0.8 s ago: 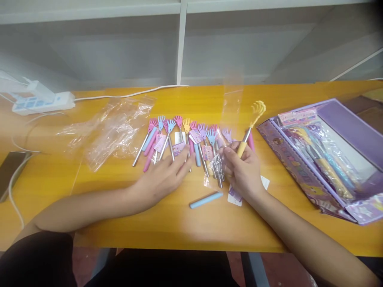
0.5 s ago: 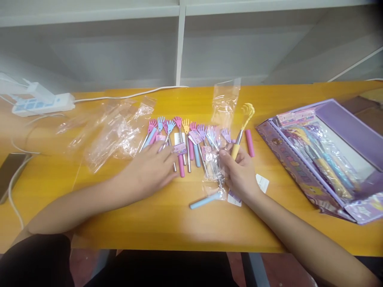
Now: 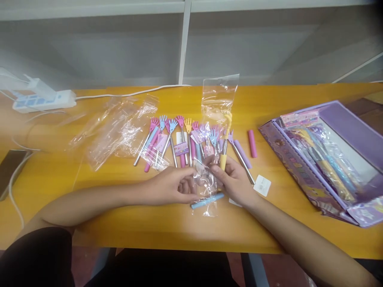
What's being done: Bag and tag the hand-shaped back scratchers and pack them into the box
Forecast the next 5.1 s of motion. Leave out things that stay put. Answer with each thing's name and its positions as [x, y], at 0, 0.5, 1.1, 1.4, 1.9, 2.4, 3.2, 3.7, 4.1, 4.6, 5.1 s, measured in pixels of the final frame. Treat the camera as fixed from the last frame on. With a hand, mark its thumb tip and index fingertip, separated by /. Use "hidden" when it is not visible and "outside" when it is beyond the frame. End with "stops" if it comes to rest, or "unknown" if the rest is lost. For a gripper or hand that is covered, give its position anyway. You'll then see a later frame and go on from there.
yellow hand-shaped back scratcher: [225, 147] [213, 160] [204, 161] [205, 159] [208, 158] [205, 162] [218, 154] [219, 152] [227, 153] [220, 155] [217, 161]
clear plastic bag: [212, 145] [172, 145] [168, 142] [169, 143] [170, 144] [168, 147] [181, 170] [174, 163] [171, 153] [164, 144] [164, 147]
left hand: [202, 202]/[195, 193] [185, 151]/[178, 136] [189, 156]/[186, 134] [186, 153]/[184, 138] [188, 161]/[191, 132] [185, 164]/[187, 135] [195, 198]/[203, 162] [186, 189]/[199, 156] [189, 170]/[192, 146] [178, 159]/[176, 131] [187, 165]/[182, 139]
right hand: [211, 166]/[209, 166] [219, 173]/[204, 168] [211, 171]/[200, 169] [213, 169]/[205, 172] [215, 167]/[206, 168] [214, 171]/[201, 169] [207, 173]/[210, 178] [213, 168]/[214, 173] [232, 161]/[218, 168] [226, 159]/[234, 173] [222, 164]/[227, 175]

